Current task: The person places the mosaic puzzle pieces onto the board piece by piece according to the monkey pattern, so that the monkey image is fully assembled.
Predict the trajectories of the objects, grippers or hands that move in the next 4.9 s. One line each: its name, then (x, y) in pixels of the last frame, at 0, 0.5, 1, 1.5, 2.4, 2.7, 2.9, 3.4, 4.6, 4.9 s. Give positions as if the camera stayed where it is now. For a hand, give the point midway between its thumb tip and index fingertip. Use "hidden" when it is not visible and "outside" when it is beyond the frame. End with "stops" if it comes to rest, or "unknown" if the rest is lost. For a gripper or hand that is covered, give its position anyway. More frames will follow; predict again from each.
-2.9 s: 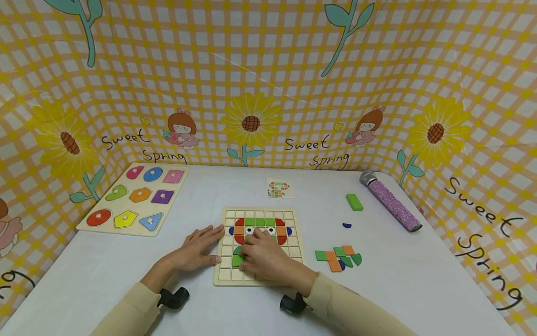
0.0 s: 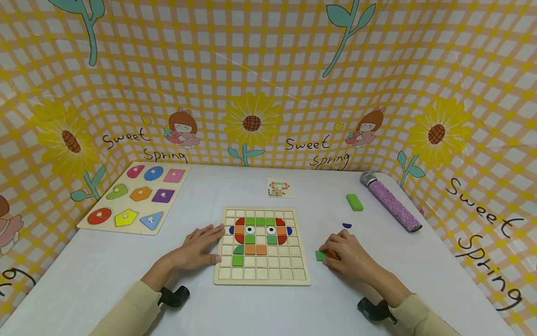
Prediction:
green square tile: (321, 255) (306, 253) (267, 257) (251, 261) stops
orange square tile: (331, 254) (331, 254) (331, 254) (331, 254) (331, 254) (331, 254) (331, 254) (331, 255) (317, 253) (291, 255)
right hand: (335, 255) (320, 252) (283, 256) (267, 259) (271, 259) (290, 255) (306, 254) (334, 255) (327, 252) (302, 254)

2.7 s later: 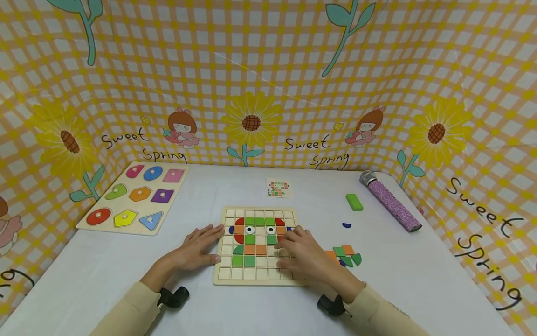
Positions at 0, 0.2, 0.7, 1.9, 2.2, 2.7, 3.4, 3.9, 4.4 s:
orange square tile: (331, 254) (331, 254) (330, 255) (317, 253) (290, 255) (264, 258) stops
right hand: (290, 255) (306, 254) (334, 255) (327, 252) (301, 254) (276, 258) (272, 259) (273, 260) (288, 253)

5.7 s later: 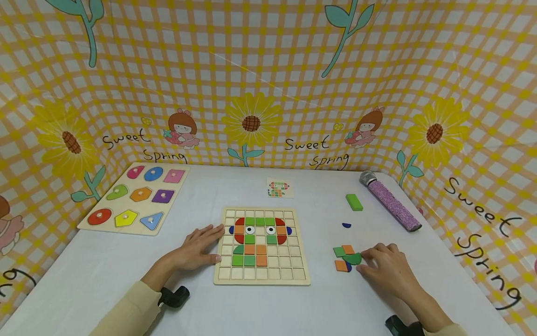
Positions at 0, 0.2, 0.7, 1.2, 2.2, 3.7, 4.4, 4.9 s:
green quarter-circle tile: (356, 259) (354, 257) (348, 254) (349, 254) (277, 255) (273, 261) stops
right hand: (371, 261) (369, 259) (359, 254) (358, 254) (288, 255) (288, 263) (327, 246) (353, 241)

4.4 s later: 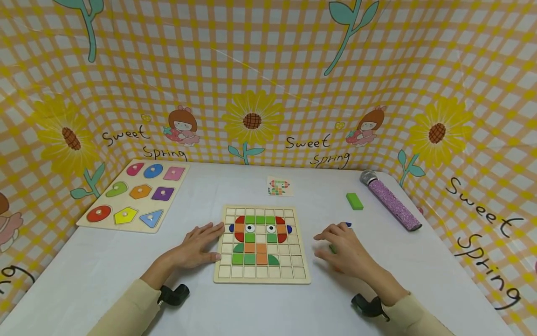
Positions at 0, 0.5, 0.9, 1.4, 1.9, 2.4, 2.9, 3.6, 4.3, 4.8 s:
orange square tile: (341, 241) (341, 241) (340, 241) (341, 240) (321, 239) (280, 252) (249, 267) (237, 270) stops
right hand: (328, 245) (354, 240) (354, 240) (354, 238) (335, 238) (296, 251) (266, 265) (254, 269) (276, 263) (323, 248)

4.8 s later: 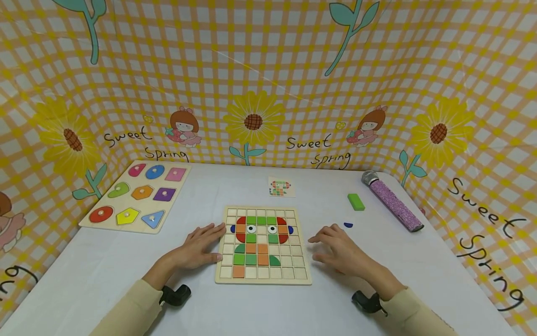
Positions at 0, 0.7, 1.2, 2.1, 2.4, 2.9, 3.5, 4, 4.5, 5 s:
green square tile: (337, 248) (337, 248) (336, 247) (292, 255) (272, 266) (254, 271) stops
right hand: (324, 248) (351, 245) (352, 246) (309, 255) (289, 264) (272, 269) (268, 268) (268, 270) (300, 263) (342, 264)

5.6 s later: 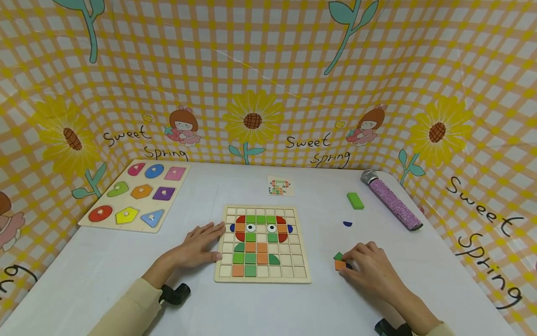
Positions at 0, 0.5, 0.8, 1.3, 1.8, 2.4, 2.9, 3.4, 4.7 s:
orange square tile: (340, 265) (340, 265) (339, 265) (330, 263) (286, 266) (263, 270) stops
right hand: (354, 264) (354, 263) (355, 265) (345, 263) (302, 266) (280, 268) (280, 268) (317, 260) (353, 252)

